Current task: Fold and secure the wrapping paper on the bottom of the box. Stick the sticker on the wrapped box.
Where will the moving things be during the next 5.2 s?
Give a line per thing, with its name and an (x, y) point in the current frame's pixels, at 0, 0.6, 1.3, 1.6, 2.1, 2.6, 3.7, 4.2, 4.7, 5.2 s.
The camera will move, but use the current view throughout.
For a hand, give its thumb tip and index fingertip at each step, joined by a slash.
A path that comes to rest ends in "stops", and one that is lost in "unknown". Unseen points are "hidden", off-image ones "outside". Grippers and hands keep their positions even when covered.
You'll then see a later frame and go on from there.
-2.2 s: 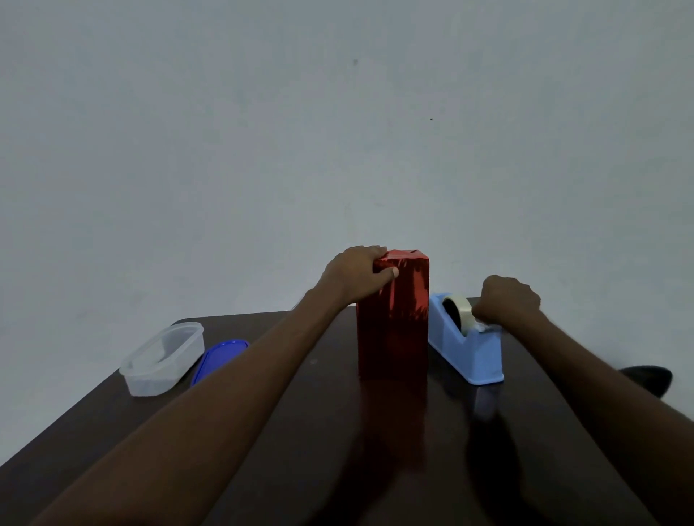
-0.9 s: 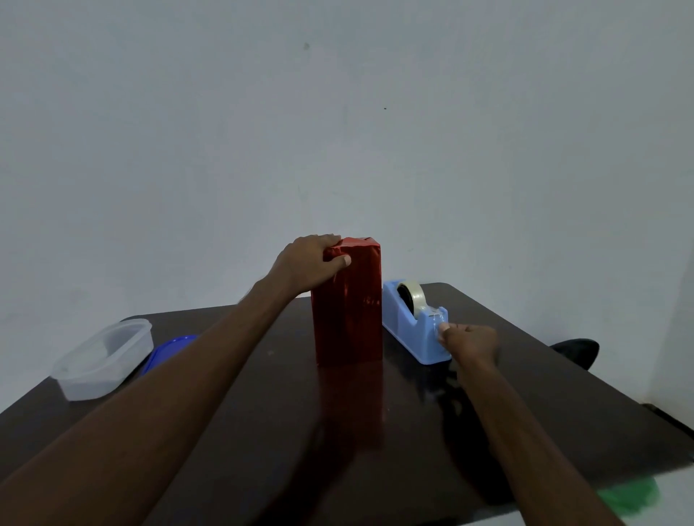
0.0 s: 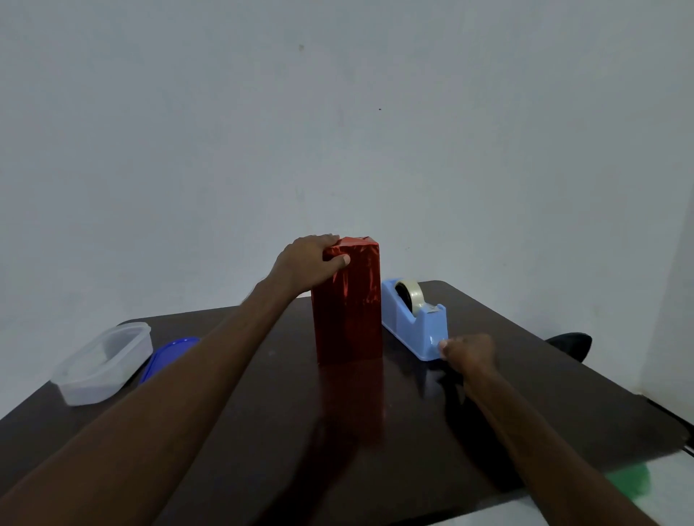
red foil-wrapped box: (348, 303) (343, 298) (343, 297) (346, 298) (345, 300) (345, 300) (321, 306) (297, 355) stops
strip of clear tape: (439, 343) (375, 236) (341, 234) (343, 239) (347, 241) hidden hidden hidden hidden hidden
left hand: (346, 255)/(337, 233) (344, 258)/(332, 242) (348, 257)/(332, 230) (348, 257)/(334, 237) (347, 260)/(332, 241) (346, 261)/(336, 238) (306, 262)/(293, 292) (275, 319)/(263, 343) (218, 304)/(208, 331) (113, 347)/(114, 361)
right hand: (442, 342)/(446, 348) (377, 231)/(381, 237) (340, 234)/(350, 234) (341, 240)/(355, 237) (346, 237)/(369, 247) (358, 234)/(363, 250) (342, 260)/(354, 285) (316, 315)/(322, 343) (289, 286)/(309, 291) (126, 390)/(161, 361)

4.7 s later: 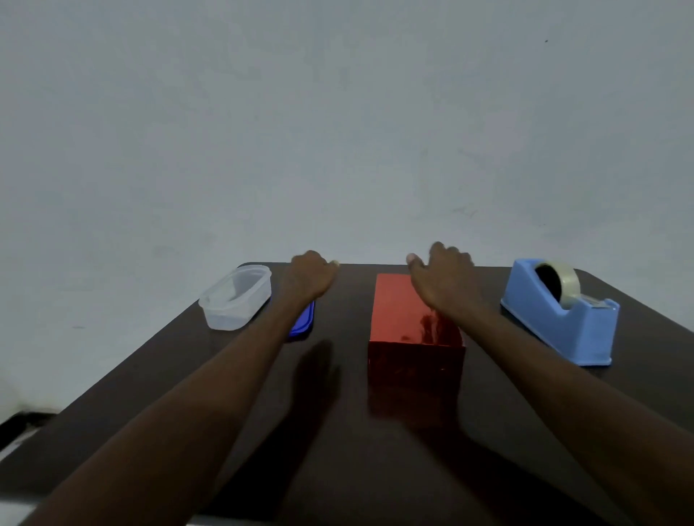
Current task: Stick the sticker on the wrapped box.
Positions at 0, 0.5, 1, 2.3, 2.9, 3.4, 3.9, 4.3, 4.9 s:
white sticker with red and green design: hidden hidden hidden (236, 292) (243, 261) (300, 247) (354, 231) (382, 233) (390, 236)
left hand: (336, 260)/(324, 285) (243, 285)/(244, 298) (251, 300)/(247, 288) (220, 292)/(232, 276) (237, 265)/(228, 259) (269, 245)/(293, 238) (342, 218)/(340, 217) (369, 223)/(367, 222) (380, 227)/(381, 214)
right hand: (415, 250)/(433, 259) (252, 325)/(278, 305) (246, 332)/(273, 306) (247, 334)/(275, 304) (253, 320)/(279, 298) (319, 251)/(314, 256) (385, 224)/(379, 234) (411, 222)/(399, 234) (411, 226)/(410, 237)

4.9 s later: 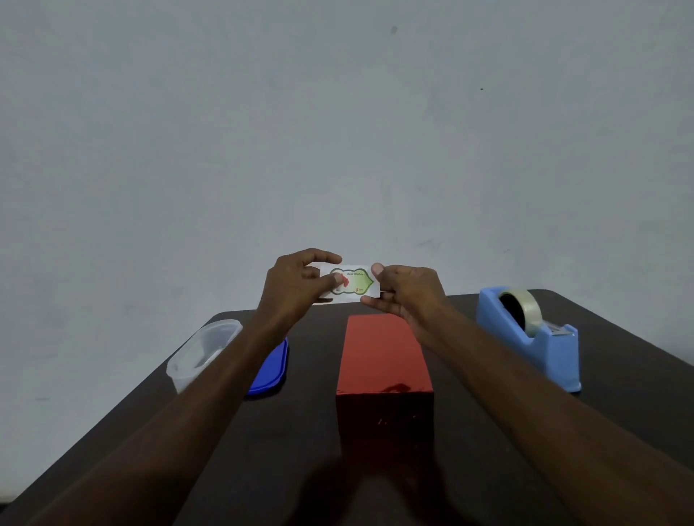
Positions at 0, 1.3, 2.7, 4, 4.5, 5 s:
white sticker with red and green design: (351, 282) (356, 279) (370, 299) (361, 284) (364, 284) (362, 268)
left hand: (340, 275)/(340, 261) (358, 269)/(363, 261) (360, 272)/(360, 284) (355, 270)/(359, 278) (362, 269)/(363, 276) (321, 258)/(328, 264)

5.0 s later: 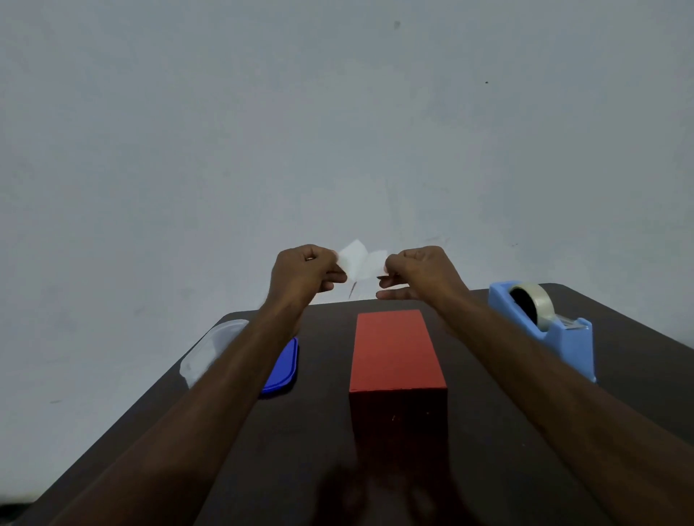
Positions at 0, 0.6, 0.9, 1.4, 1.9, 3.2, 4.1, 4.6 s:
white sticker with red and green design: (372, 266) (367, 289) (364, 300) (376, 278) (377, 271) (387, 307) (389, 319) (387, 319)
white sticker backing paper: (351, 258) (322, 381) (325, 408) stops
left hand: (331, 257)/(337, 262) (307, 351)/(306, 356) (341, 304)/(346, 292) (359, 276)/(357, 278) (359, 270)/(359, 278) (370, 305)/(368, 297) (366, 319)/(361, 307) (364, 324)/(359, 323)
right hand: (390, 270)/(391, 285) (392, 274)/(390, 283) (385, 281)/(383, 291) (394, 257)/(408, 279) (398, 279)/(402, 289) (409, 303)/(414, 300) (409, 310)/(416, 305) (412, 312)/(427, 307)

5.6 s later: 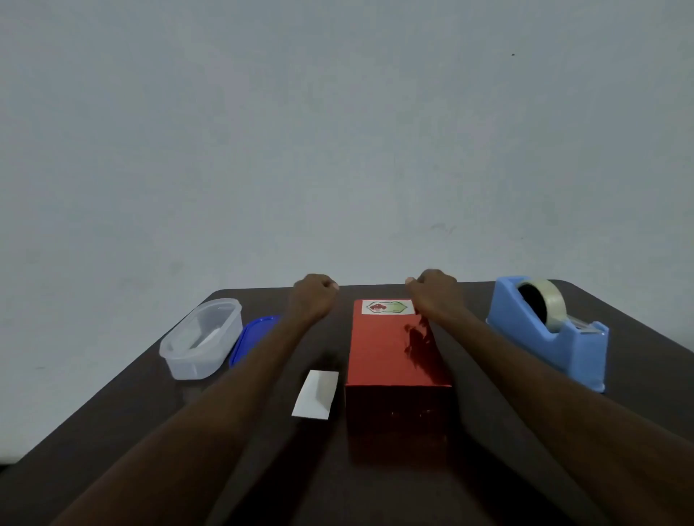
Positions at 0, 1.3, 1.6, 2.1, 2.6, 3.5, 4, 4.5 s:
clear plastic container: (202, 339) (202, 339) (202, 339) (202, 339) (199, 354) (193, 338) (200, 333) (200, 333)
blue oval lid: (250, 338) (261, 297) (211, 284) (196, 324) (203, 322) (194, 310) stops
left hand: (332, 286)/(336, 295) (190, 292)/(196, 306) (188, 281)/(189, 285) (187, 317)/(188, 323) (189, 316)/(190, 313) (179, 293)/(187, 309) (241, 242)/(258, 269) (470, 251)/(474, 296)
right hand: (411, 276)/(417, 293) (275, 282)/(277, 289) (225, 282)/(232, 287) (210, 325)/(223, 326) (214, 327)/(222, 336) (209, 302)/(226, 294) (319, 274)/(326, 274) (525, 318)/(600, 271)

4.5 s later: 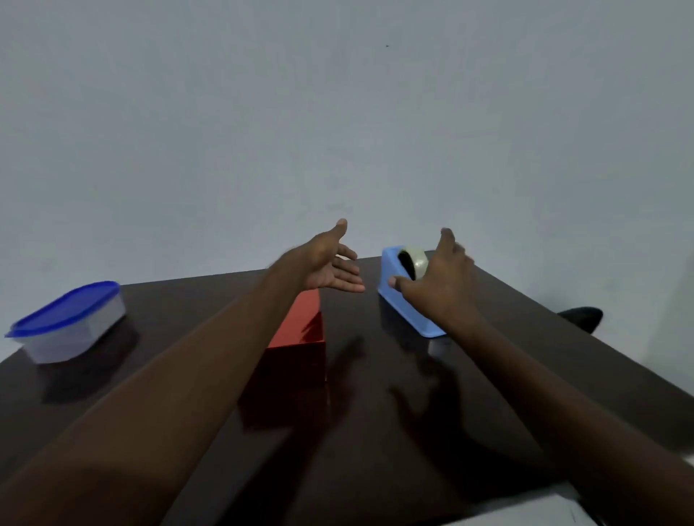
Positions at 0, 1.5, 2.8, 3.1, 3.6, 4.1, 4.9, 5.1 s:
red foil-wrapped box: (299, 331) (299, 331) (284, 289) (287, 280) (281, 268) stops
light blue tape dispenser: (408, 295) (495, 289) (477, 281) stops
white sticker backing paper: (204, 379) (204, 379) (204, 379) (204, 379) (204, 379) (203, 370) (224, 125) (287, 77)
left hand: (348, 223)/(359, 265) (451, 237)/(459, 261) (280, 269)/(261, 256) (282, 255)/(271, 250) (240, 297)/(240, 293) (196, 366)/(198, 360) (219, 124)/(221, 122) (277, 78)/(286, 79)
right hand: (389, 277)/(445, 233) (503, 276)/(542, 253) (290, 270)/(301, 258) (292, 260)/(300, 249) (264, 251)/(268, 245) (216, 361)/(222, 350) (234, 130)/(231, 120) (291, 82)/(294, 78)

